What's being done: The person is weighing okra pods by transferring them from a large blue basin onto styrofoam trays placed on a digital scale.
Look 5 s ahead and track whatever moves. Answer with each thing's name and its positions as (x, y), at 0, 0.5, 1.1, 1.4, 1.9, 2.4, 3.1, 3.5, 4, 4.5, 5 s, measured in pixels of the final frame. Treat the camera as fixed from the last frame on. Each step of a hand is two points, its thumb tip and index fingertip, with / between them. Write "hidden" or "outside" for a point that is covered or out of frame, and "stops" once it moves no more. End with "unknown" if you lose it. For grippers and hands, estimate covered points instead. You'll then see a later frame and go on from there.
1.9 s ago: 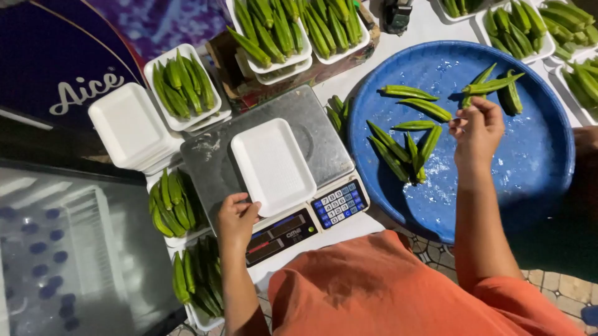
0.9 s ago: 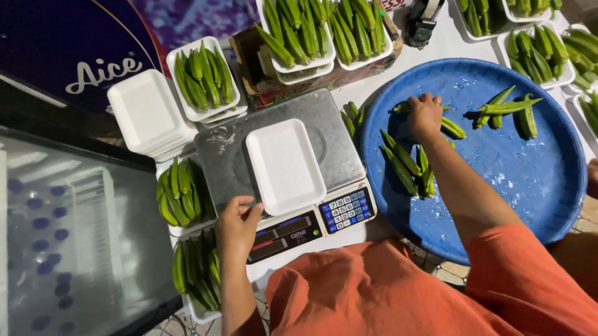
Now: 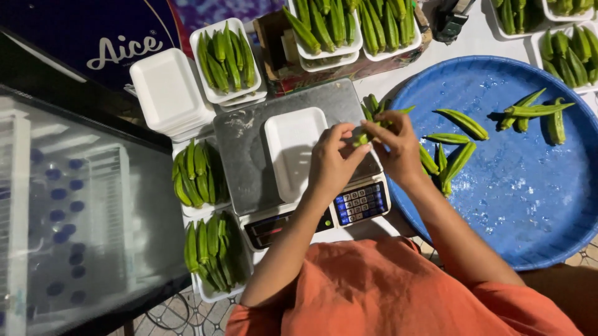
long okra pod: (381, 127) (365, 131) (372, 136) (377, 149) (367, 156) (313, 146) (316, 148) stops
short thick okra pod: (555, 123) (555, 123) (555, 123) (555, 123) (555, 123) (555, 123) (555, 123) (558, 119) (516, 97) (461, 111) (470, 113)
long straight okra pod: (537, 110) (537, 110) (537, 110) (537, 110) (537, 110) (537, 110) (537, 110) (536, 112) (502, 92) (444, 124) (444, 124)
slim okra pod: (525, 103) (525, 103) (525, 103) (525, 103) (525, 103) (525, 103) (525, 103) (527, 102) (488, 98) (431, 128) (431, 128)
left hand: (369, 146)/(352, 127) (339, 153)/(331, 143) (354, 164)/(345, 150) (361, 175)/(353, 159) (362, 182)/(353, 168) (321, 167)/(314, 173) (323, 167)/(311, 160) (315, 171)/(300, 160) (308, 172)/(293, 163) stops
right hand: (375, 135)/(364, 122) (413, 114)/(413, 111) (382, 134)/(379, 139) (411, 115)/(407, 114) (420, 110)/(414, 110) (445, 114)/(454, 121) (480, 137)/(483, 130) (527, 106)/(567, 112) (491, 113)/(518, 103) (456, 132)/(464, 111) (468, 127)/(474, 114)

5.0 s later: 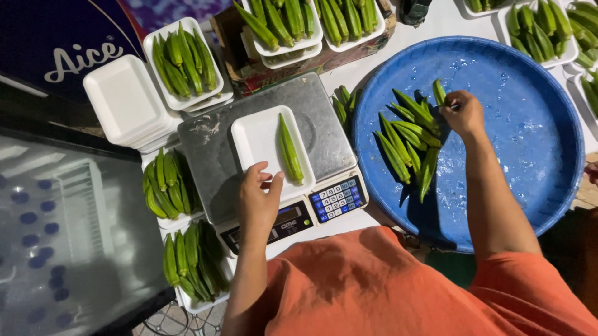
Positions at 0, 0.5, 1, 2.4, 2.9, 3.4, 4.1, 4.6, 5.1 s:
short thick okra pod: (440, 95) (372, 137) (356, 163) (358, 179) (288, 155) (268, 158) (273, 162) stops
pointed okra pod: (392, 158) (392, 158) (392, 158) (392, 158) (383, 147) (383, 149) (378, 145) (352, 165) (333, 175)
left hand: (280, 175)/(266, 166) (351, 170)/(342, 154) (364, 173)/(355, 159) (359, 191)/(356, 176) (294, 167)/(284, 158) (278, 166)/(268, 163) (283, 168)/(267, 158) (353, 189)/(344, 172) (335, 194)/(326, 178)
right hand: (441, 108)/(447, 95) (365, 143)/(372, 131) (361, 146)/(363, 148) (404, 144)/(406, 137) (386, 162)/(397, 152) (386, 160)/(397, 151) (384, 144)/(387, 140) (353, 165)/(359, 168) (386, 133)/(386, 132)

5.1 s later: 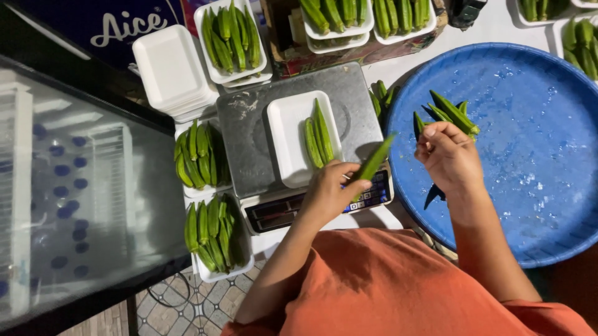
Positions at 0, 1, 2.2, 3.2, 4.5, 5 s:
pointed okra pod: (373, 162) (290, 147) (293, 153) stops
ridged okra pod: (462, 171) (462, 171) (480, 180) (360, 178) (272, 151) (283, 145)
left hand: (369, 183)/(361, 167) (297, 152)/(293, 150) (293, 153)/(286, 145) (348, 176)/(351, 163) (295, 162)/(281, 156) (294, 162)/(277, 153)
right hand: (427, 130)/(427, 129) (369, 173)/(368, 170) (472, 180)/(494, 174) (393, 177)/(392, 164) (419, 162)/(419, 158) (446, 163)/(453, 160)

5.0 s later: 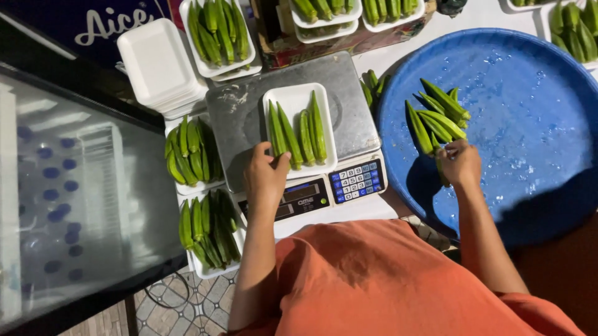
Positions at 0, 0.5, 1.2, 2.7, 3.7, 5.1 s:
small slender okra pod: (439, 159) (447, 152) (357, 145) (283, 119) (282, 116) hidden
long curved okra pod: (444, 123) (444, 123) (444, 123) (444, 123) (439, 121) (328, 150)
small okra pod: (435, 128) (435, 128) (435, 128) (435, 128) (435, 127) (347, 155)
left hand: (287, 155)/(269, 146) (284, 152)/(271, 142) (365, 172)/(350, 158) (308, 129)/(294, 130) (309, 125)/(299, 118) (348, 151)/(332, 165)
right hand: (439, 152)/(446, 149) (445, 153)/(449, 146) (359, 147)/(362, 148) (426, 144)/(434, 142) (446, 134)/(451, 122) (360, 168)/(358, 159)

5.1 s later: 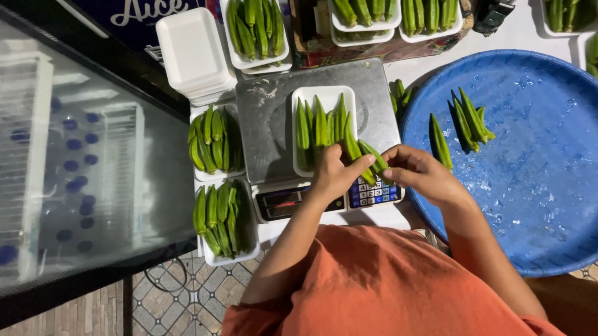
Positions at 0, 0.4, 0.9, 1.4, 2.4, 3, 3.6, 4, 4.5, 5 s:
long curved okra pod: (355, 151) (315, 144) (303, 143) (306, 143) (356, 132) (347, 128) (352, 128) stops
small okra pod: (375, 159) (358, 128) (338, 109) (339, 106) hidden hidden hidden hidden hidden hidden
long straight okra pod: (473, 117) (473, 117) (473, 117) (473, 117) (473, 117) (473, 117) (473, 117) (471, 108) (460, 119) (395, 127)
left hand: (373, 154)/(354, 167) (311, 126)/(303, 129) (297, 127)/(297, 133) (307, 129)/(295, 127) (337, 134)/(337, 125) (313, 130)/(313, 121) (317, 129)/(317, 119) (313, 131)/(317, 123) (318, 136)/(321, 127) (385, 155)/(376, 137)
right hand: (382, 173)/(381, 164) (364, 145)/(367, 123) (327, 122)/(338, 105) (334, 118)/(342, 103) (367, 151)/(362, 148) (346, 145)/(357, 137) (352, 141)/(359, 143) (470, 121)/(481, 109) (473, 129)/(473, 130) (402, 147)/(397, 141)

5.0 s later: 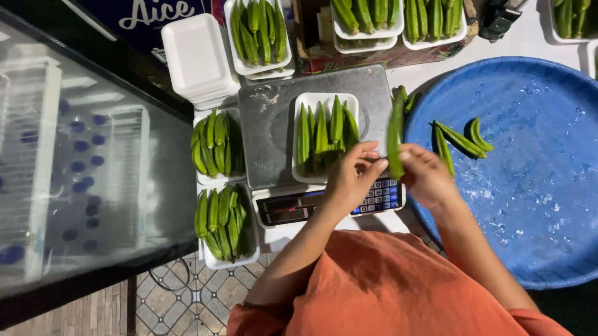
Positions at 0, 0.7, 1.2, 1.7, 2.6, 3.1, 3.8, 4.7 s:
long straight okra pod: (396, 135) (319, 127) (314, 129) (313, 124) hidden hidden hidden hidden
slim okra pod: (460, 139) (453, 135) (460, 131) (392, 124) (314, 123) (316, 115) hidden (311, 130)
tapered okra pod: (443, 149) (443, 149) (443, 149) (443, 149) (443, 149) (443, 149) (443, 144) (327, 127)
left hand: (385, 164)/(376, 146) (324, 146)/(311, 134) (316, 133)/(304, 120) (319, 131)/(304, 120) (330, 122)/(322, 118) (332, 120)/(325, 117) (324, 121)/(317, 118) (301, 137)/(293, 134)
right hand: (403, 155)/(398, 149) (465, 149)/(465, 136) (466, 140)/(470, 138) (392, 130)/(396, 118) (365, 132)/(359, 139) (396, 142)/(393, 136) (436, 165)/(453, 156) (344, 152)/(356, 130)

